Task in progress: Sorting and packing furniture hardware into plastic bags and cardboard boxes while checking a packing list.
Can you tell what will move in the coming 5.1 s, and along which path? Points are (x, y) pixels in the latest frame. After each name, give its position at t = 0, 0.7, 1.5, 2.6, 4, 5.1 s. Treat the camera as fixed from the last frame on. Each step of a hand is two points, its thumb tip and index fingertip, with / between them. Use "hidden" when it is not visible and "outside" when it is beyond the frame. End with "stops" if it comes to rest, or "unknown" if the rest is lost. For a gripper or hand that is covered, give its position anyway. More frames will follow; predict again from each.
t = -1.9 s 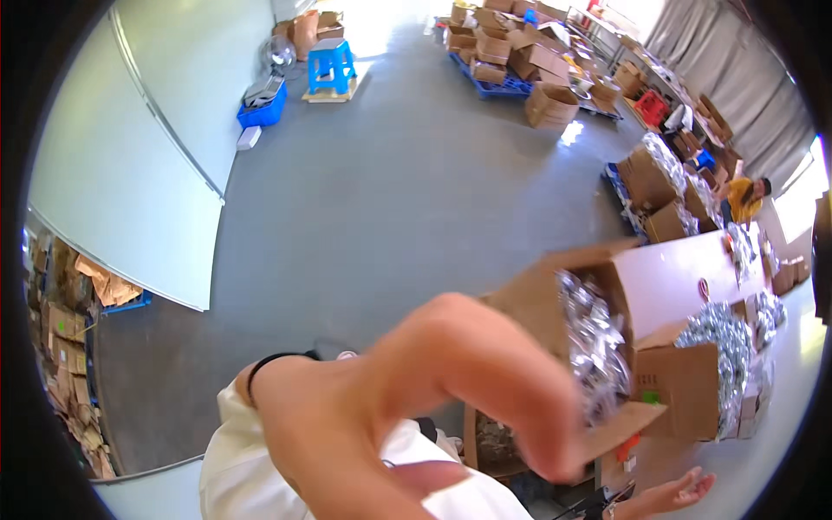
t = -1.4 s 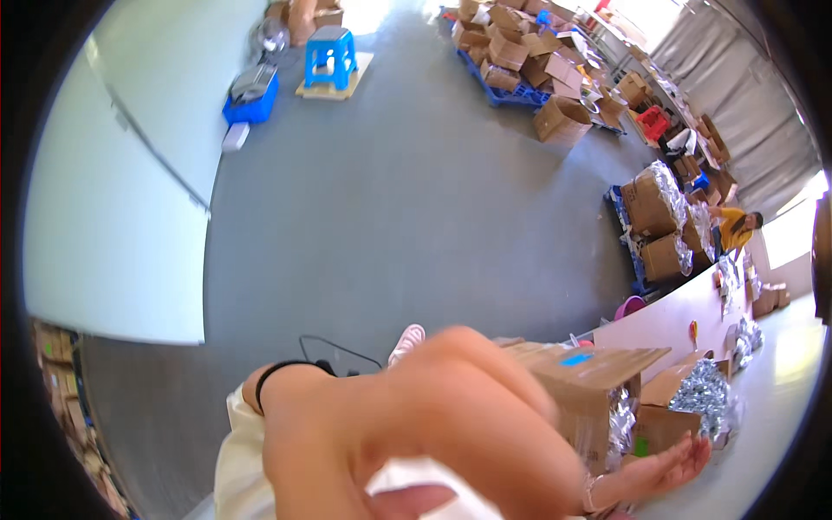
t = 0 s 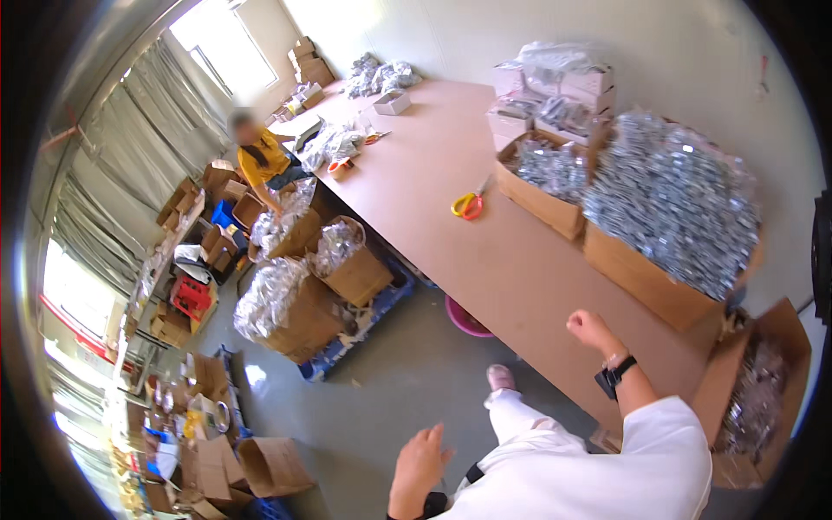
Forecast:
yellow and red handled scissors: (471, 203) (481, 216) (624, 412) (720, 250) hidden hidden
left hand: (451, 451)/(437, 427) (382, 300)/(371, 292) (500, 244)/(512, 230) (582, 326)/(563, 283) (565, 337)/(556, 314) (368, 270)/(363, 261)
right hand: (567, 323)/(570, 318) (476, 188)/(484, 181) (619, 410)/(645, 417) (742, 240)/(745, 240) (733, 307)/(737, 306) (491, 167)/(498, 156)

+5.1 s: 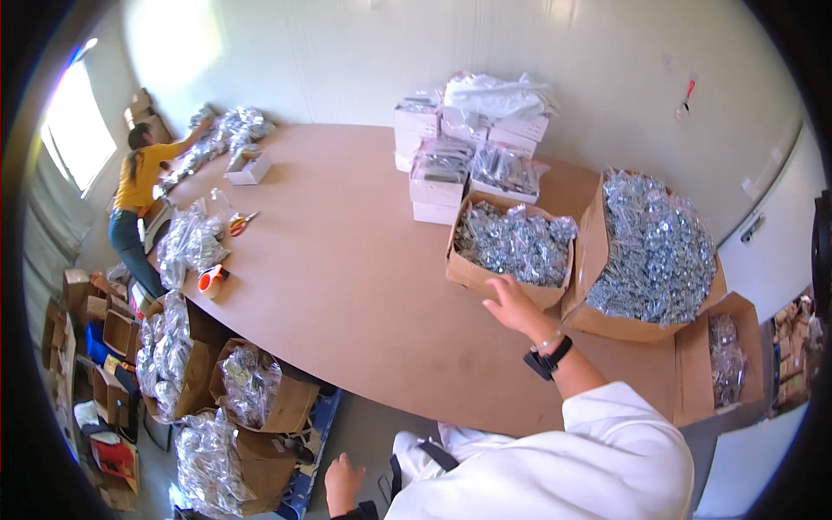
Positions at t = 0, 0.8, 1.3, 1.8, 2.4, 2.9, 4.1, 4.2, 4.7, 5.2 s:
paper packing list with attached pen: hidden hidden hidden hidden hidden hidden (345, 338) (345, 338) (340, 332) (355, 308)
left hand: (368, 471)/(348, 459) (384, 322)/(380, 308) (421, 299)/(424, 285) (400, 316)/(408, 294) (420, 336)/(415, 316) (457, 396)/(459, 374) (349, 519)/(342, 516) outside (367, 512)/(370, 512) (366, 510)/(369, 510)
right hand: (489, 304)/(492, 286) (474, 318)/(484, 308) (457, 299)/(472, 278) (493, 309)/(498, 305) (540, 409)/(553, 396) (558, 441)/(565, 429) (376, 355)/(378, 355) (387, 351)/(389, 352) (371, 318)/(372, 317) (384, 291)/(387, 289)

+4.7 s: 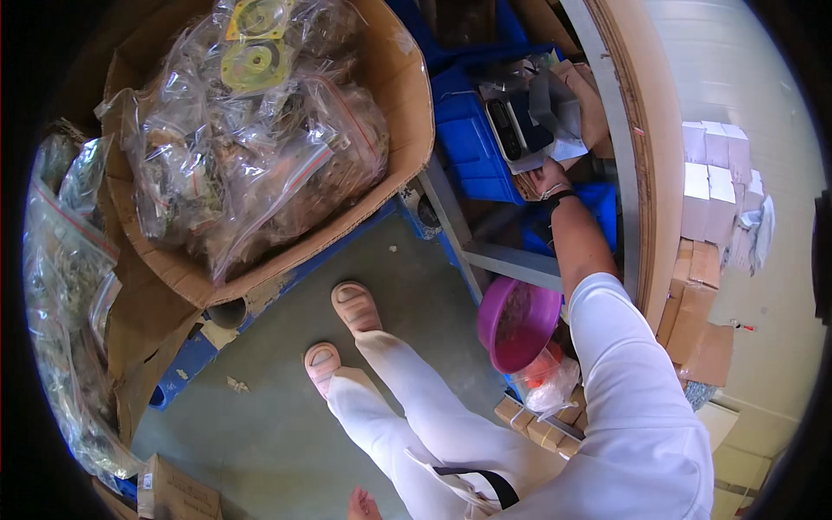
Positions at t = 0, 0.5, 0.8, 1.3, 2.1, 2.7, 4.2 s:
paper packing list with attached pen: (549, 148) (587, 145) (578, 176) (596, 370) hidden hidden hidden
left hand: (370, 500)/(362, 491) (369, 498)/(364, 489) (371, 508)/(363, 500) outside unknown
right hand: (545, 159)/(543, 157) (584, 152)/(582, 152) (577, 175)/(583, 174) (556, 329)/(551, 321) unknown

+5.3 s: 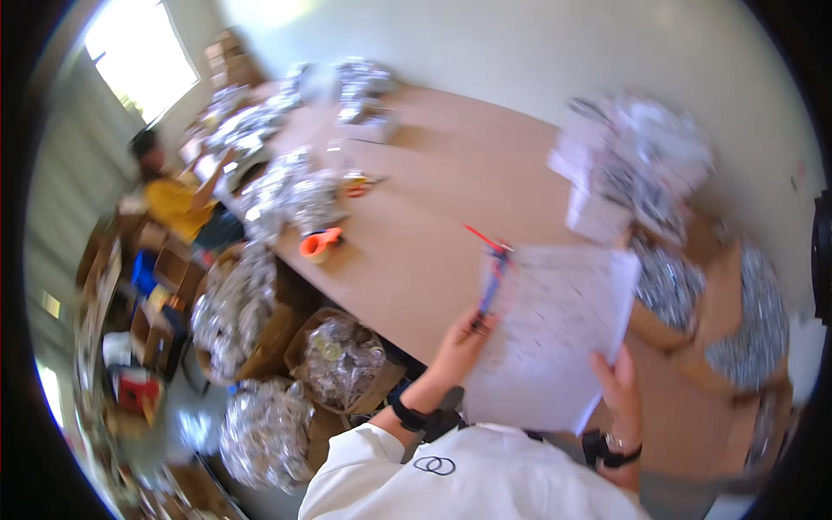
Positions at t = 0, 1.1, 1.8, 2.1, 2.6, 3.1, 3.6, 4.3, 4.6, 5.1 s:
paper packing list with attached pen: (551, 335) (685, 515) hidden hidden hidden hidden hidden hidden hidden hidden
left hand: (493, 320)/(499, 313) (669, 498)/(678, 487) unknown
right hand: (597, 355)/(601, 332) outside unknown

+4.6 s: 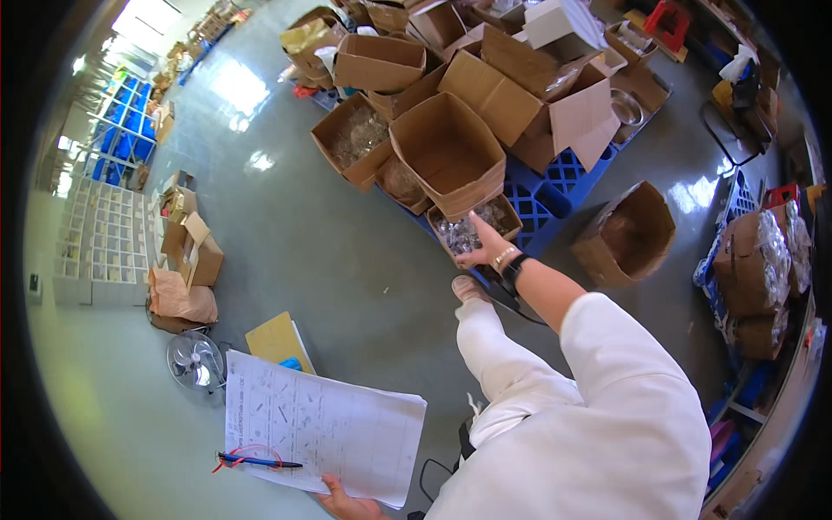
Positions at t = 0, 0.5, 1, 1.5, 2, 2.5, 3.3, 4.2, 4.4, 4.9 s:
paper packing list with attached pen: (321, 429) (268, 298) (312, 222) (361, 231) (407, 188) stops
empty open cardboard box: (449, 152) (454, 151) (570, 215) (555, 212) (563, 208) (565, 215) stops
shallow cardboard box of bagged hardware: (473, 230) (473, 230) (473, 230) (473, 230) (473, 230) (475, 235) (460, 261) (642, 405) (661, 433) (679, 506)
left hand: (327, 475)/(313, 466) (247, 304)/(238, 305) (279, 209)/(282, 203) (347, 213)/(344, 213) (396, 174)/(394, 175) (445, 223)/(441, 233) (430, 212)/(418, 213) (702, 382)/(698, 374) (717, 426)/(716, 412) (721, 505)/(724, 497)
right hand: (471, 214)/(467, 227) (461, 189)/(464, 187) (538, 255)/(544, 253) (537, 238)/(541, 240) (522, 223)/(519, 230) (506, 204)/(513, 204) (506, 259)/(507, 270) (631, 500)/(625, 499) (641, 515)/(636, 514) outside

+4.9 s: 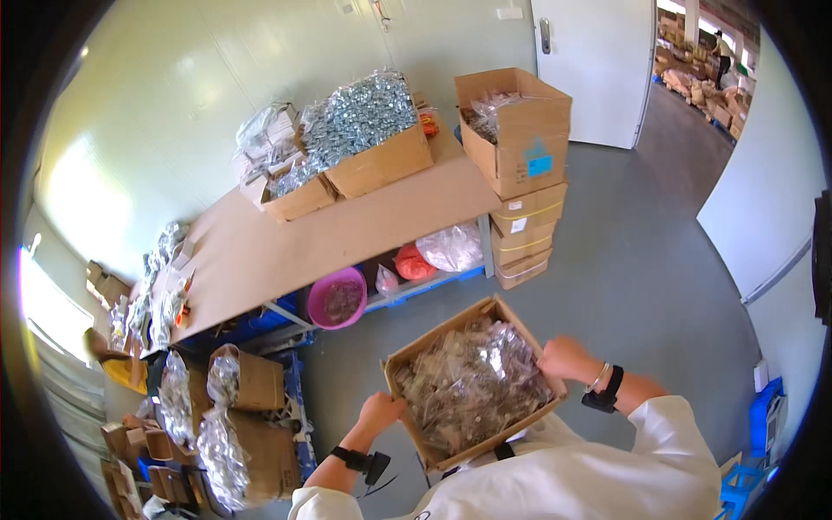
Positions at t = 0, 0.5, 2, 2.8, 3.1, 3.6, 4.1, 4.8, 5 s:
shallow cardboard box of bagged hardware: (473, 382) (429, 192) hidden hidden hidden hidden hidden hidden hidden
left hand: (401, 403)/(396, 415) (381, 204)/(378, 217) (548, 501)/(565, 492) outside unknown
right hand: (544, 362)/(551, 363) (476, 165)/(484, 168) (481, 480)/(472, 484) outside outside outside outside outside unknown

